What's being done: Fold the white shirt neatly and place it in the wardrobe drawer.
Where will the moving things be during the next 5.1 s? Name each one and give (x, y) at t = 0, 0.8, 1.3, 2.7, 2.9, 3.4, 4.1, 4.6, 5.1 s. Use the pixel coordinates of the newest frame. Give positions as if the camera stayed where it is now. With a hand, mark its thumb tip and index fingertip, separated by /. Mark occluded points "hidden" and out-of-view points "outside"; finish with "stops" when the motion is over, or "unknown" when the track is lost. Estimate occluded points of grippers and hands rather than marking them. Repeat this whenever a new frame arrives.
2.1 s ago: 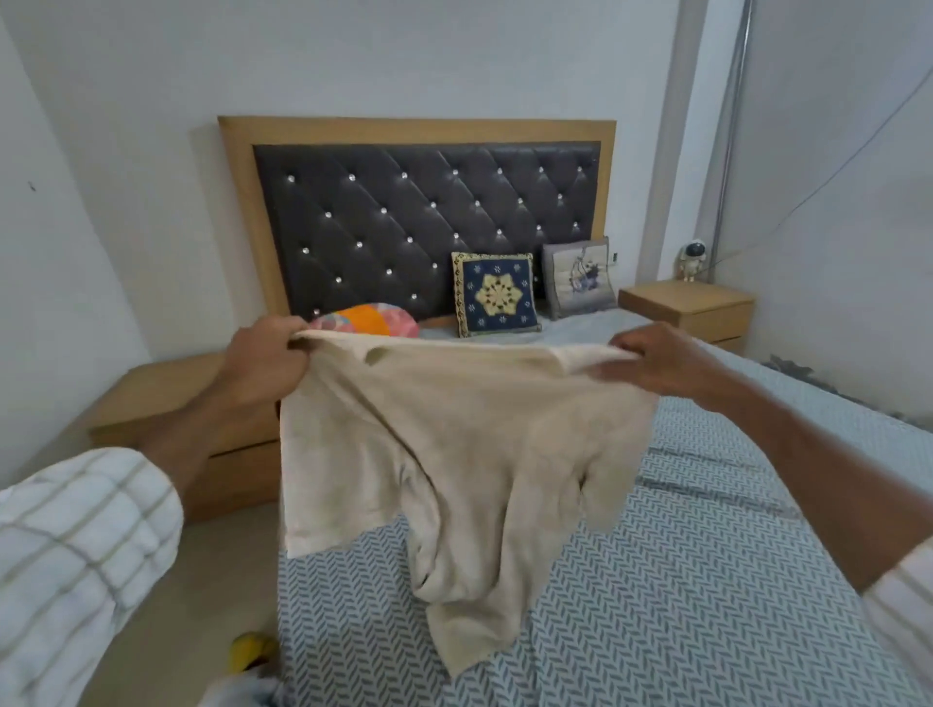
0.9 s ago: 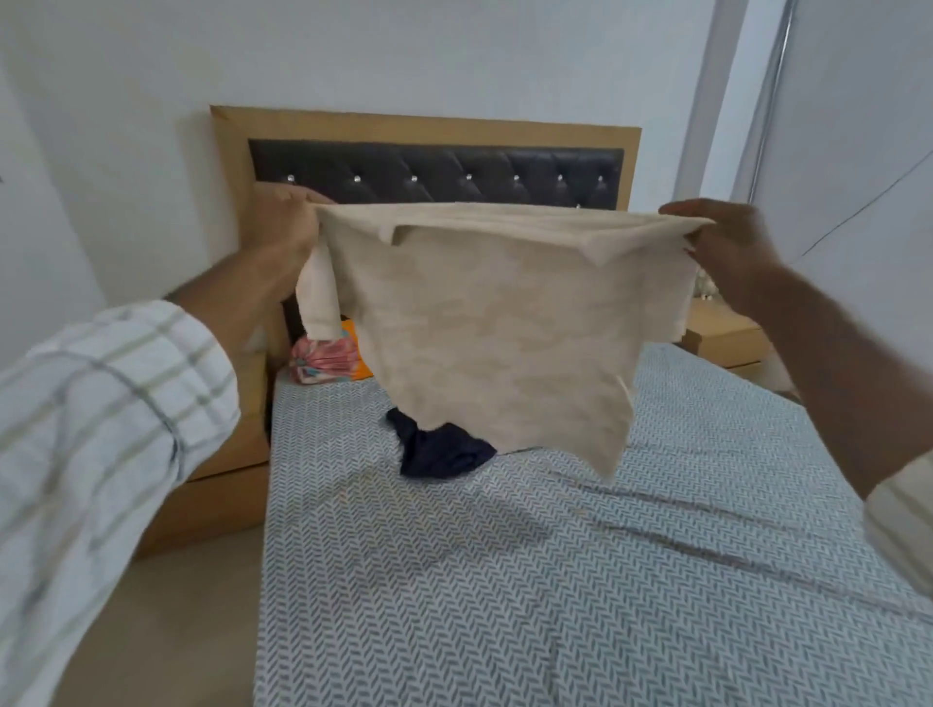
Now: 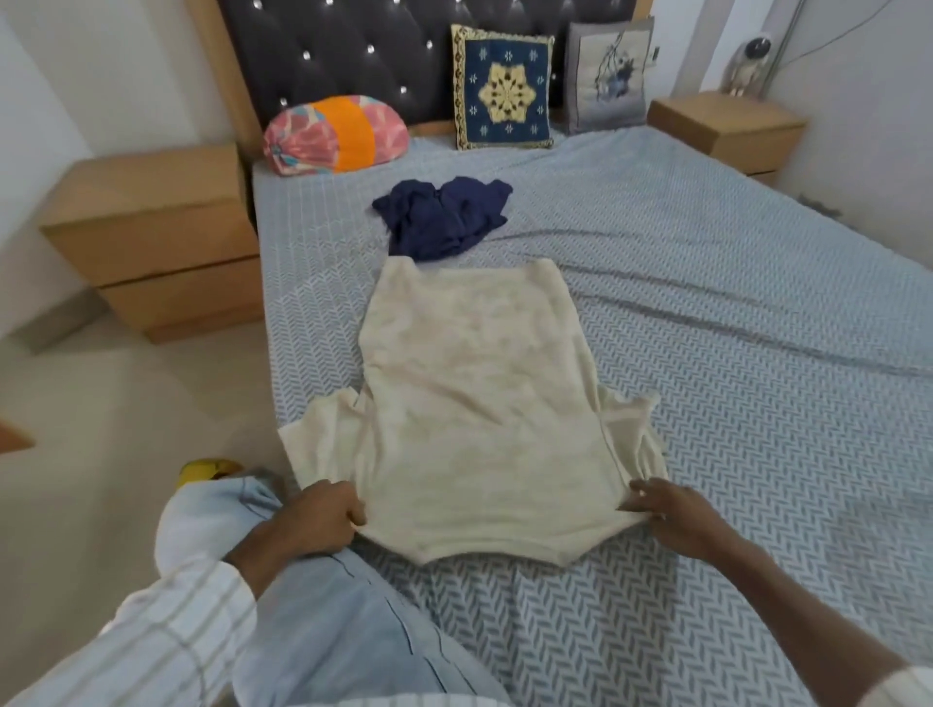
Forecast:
cream-white camouflage T-shirt: (478, 408) (478, 413) (479, 398) (545, 344) (535, 350) (488, 395) (484, 406) (461, 395) (469, 386)
left hand: (338, 529)/(363, 520) (415, 591)/(410, 583) (587, 559)/(564, 544) (667, 402)/(660, 401) (660, 408)/(657, 401) (592, 442)/(596, 409) (308, 446)/(286, 438) (265, 445)/(265, 448) (288, 449)/(283, 454)
right hand: (645, 523)/(624, 506) (565, 595)/(569, 584) (675, 464)/(680, 462) (736, 466)/(741, 470) (730, 471)/(744, 468) (727, 469)/(730, 461) (332, 517)/(344, 496) (318, 527)/(326, 522) (330, 402)/(342, 399)

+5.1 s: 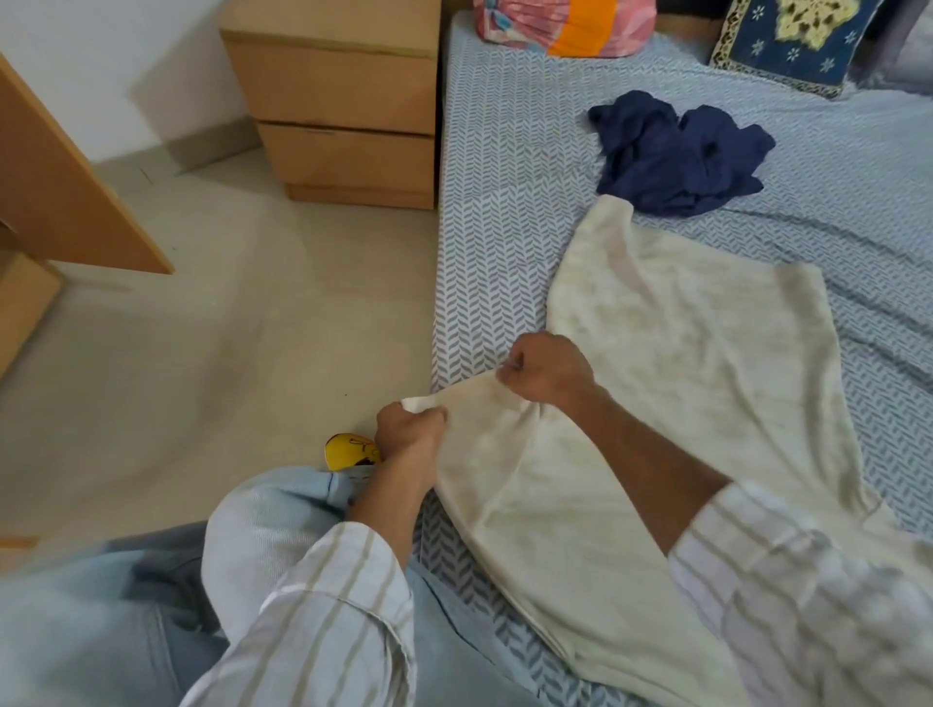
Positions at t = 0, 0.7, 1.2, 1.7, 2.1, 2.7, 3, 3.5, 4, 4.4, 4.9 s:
cream-white camouflage T-shirt: (707, 430) (704, 426) (664, 447) (656, 422) (653, 419) (647, 416) (645, 415) (667, 427) (701, 403) (721, 389) (736, 389)
left hand: (442, 409)/(431, 408) (438, 419)/(423, 412) (534, 369)/(528, 363) (542, 349)/(533, 344) (557, 341)/(531, 331) (545, 320)/(534, 321) (539, 314)/(529, 311) (538, 343)/(534, 312) (796, 322)/(777, 312) (835, 283)/(828, 261) (849, 276)/(876, 276)
right hand: (504, 369)/(515, 368) (476, 370)/(473, 364) (565, 288)/(559, 285) (584, 215)/(592, 217) (578, 209)/(610, 202) (592, 189)/(601, 188) (590, 192)/(596, 184) (774, 273)/(770, 269) (864, 366)/(868, 362) (860, 364)/(865, 363) (844, 359)/(849, 369)

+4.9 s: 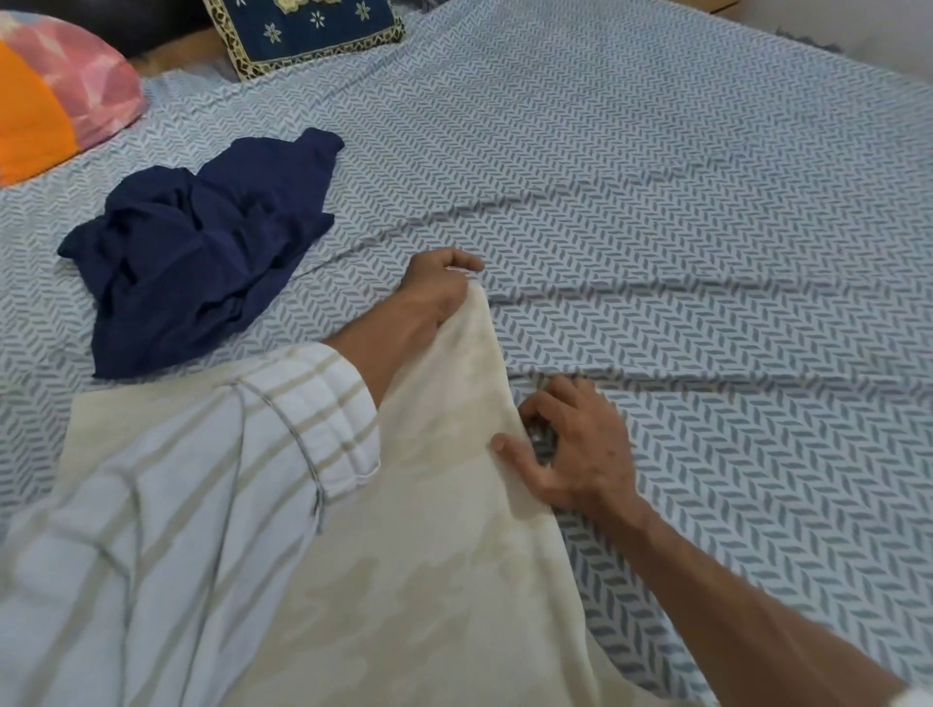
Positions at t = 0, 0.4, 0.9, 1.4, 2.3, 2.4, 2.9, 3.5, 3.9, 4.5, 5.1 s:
cream-white camouflage T-shirt: (386, 598) (378, 608) outside outside outside outside outside outside outside outside outside
left hand: (459, 289)/(487, 270) (487, 311)/(494, 272) outside/(407, 682) outside outside outside outside outside outside outside outside
right hand: (501, 431)/(526, 423) (520, 427)/(541, 421) (515, 467)/(536, 442) outside outside outside outside outside outside outside outside

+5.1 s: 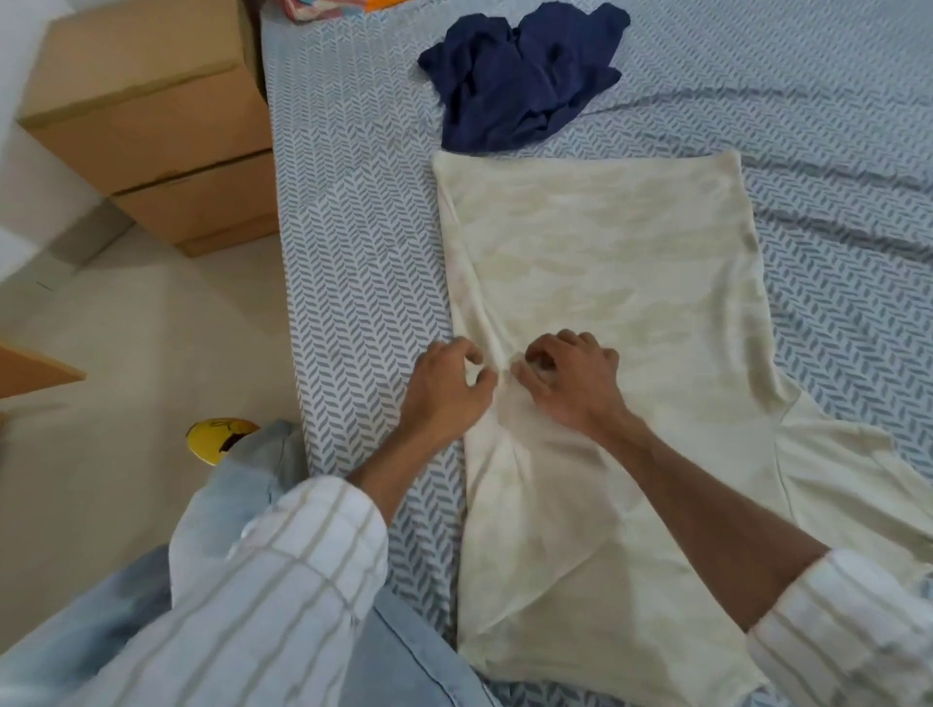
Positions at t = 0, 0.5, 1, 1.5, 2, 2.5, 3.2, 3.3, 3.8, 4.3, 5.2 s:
cream-white camouflage T-shirt: (634, 394) (627, 369) (625, 358) (630, 372) (641, 392) (631, 389) (626, 410) (622, 406) (609, 405) (604, 396) (607, 405)
left hand: (489, 370)/(478, 365) (478, 290)/(492, 289) (485, 154)/(498, 145) (507, 188)/(524, 123) (497, 438)/(462, 452) (474, 624)/(450, 612) (455, 644)/(443, 653) (451, 640)/(440, 644) (559, 375)/(541, 406) (555, 373)/(542, 384) (538, 390)/(519, 400)
right hand: (518, 364)/(531, 358) (526, 373)/(540, 374) (534, 386)/(549, 384) (538, 386)/(554, 387) (554, 363)/(569, 370) (578, 418)/(595, 429) (628, 471)/(642, 429) (619, 463)/(642, 418) (548, 273)/(541, 278) (553, 165)/(557, 162) (584, 350)/(610, 363)

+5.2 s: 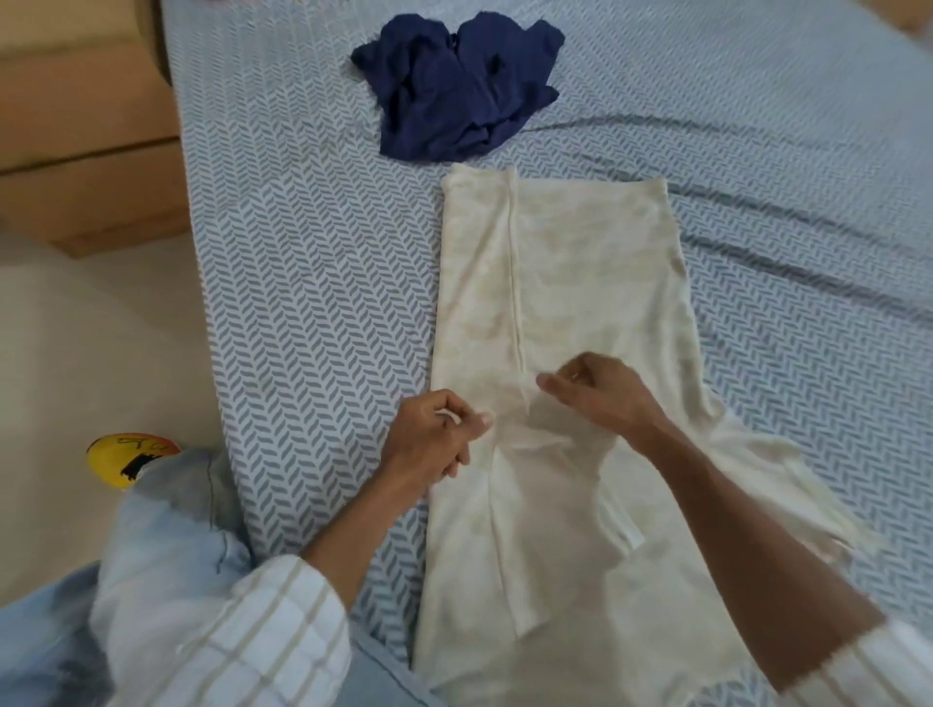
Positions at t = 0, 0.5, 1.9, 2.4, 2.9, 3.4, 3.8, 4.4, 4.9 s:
cream-white camouflage T-shirt: (561, 430) (583, 444) (575, 424) (557, 434) (540, 430) (544, 433) (542, 436) (540, 421) (541, 423)
left hand: (494, 418)/(475, 430) (426, 690)/(420, 664) (514, 419)/(556, 473) (524, 475)/(519, 473) (483, 532)/(472, 524) (483, 488)/(453, 498) (557, 414)/(532, 419) (527, 429)/(508, 435) (528, 432)/(505, 438)
right hand: (537, 374)/(561, 385) (572, 500)/(579, 484) (558, 488)/(566, 474) (630, 609)/(609, 544) (675, 651)/(651, 601) (650, 627)/(654, 605) (562, 283)/(561, 278) (579, 161)/(592, 159) (523, 225)/(514, 210)

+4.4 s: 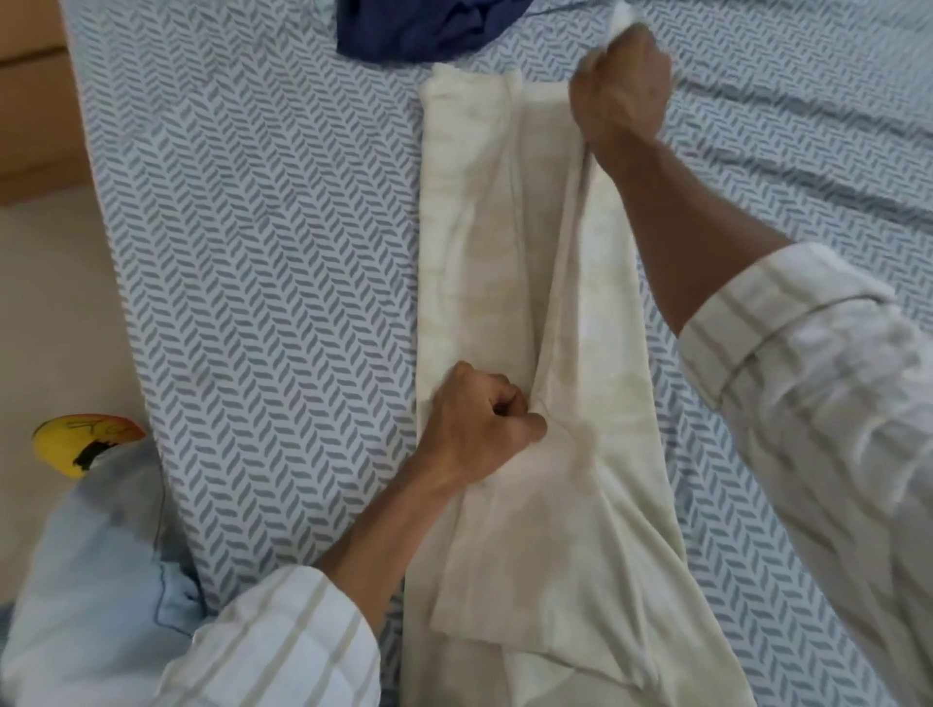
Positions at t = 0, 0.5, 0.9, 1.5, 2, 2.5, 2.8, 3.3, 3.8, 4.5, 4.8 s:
cream-white camouflage T-shirt: (551, 408) (552, 410) (536, 419) (550, 443) (551, 440) (534, 412) (531, 385) (532, 352) (531, 355) (535, 362) (535, 366)
left hand: (536, 430)/(511, 442) (537, 435)/(507, 443) (558, 498)/(487, 480) (489, 642)/(457, 572) (445, 525)/(408, 529) (437, 238)/(415, 259) (458, 97)/(434, 135) (441, 35)/(436, 60) (446, 96)/(429, 96) (419, 260)/(429, 235) (401, 255)/(412, 225)
right hand: (609, 49)/(626, 48) (530, 149)/(517, 128) (581, 422)/(588, 368) (696, 696)/(653, 620) (685, 579)/(677, 523) (598, 190)/(618, 210) (573, 111)/(585, 137) (585, 81)/(587, 93) (571, 106)/(578, 97) (629, 251)/(625, 230) (650, 249)/(657, 200)

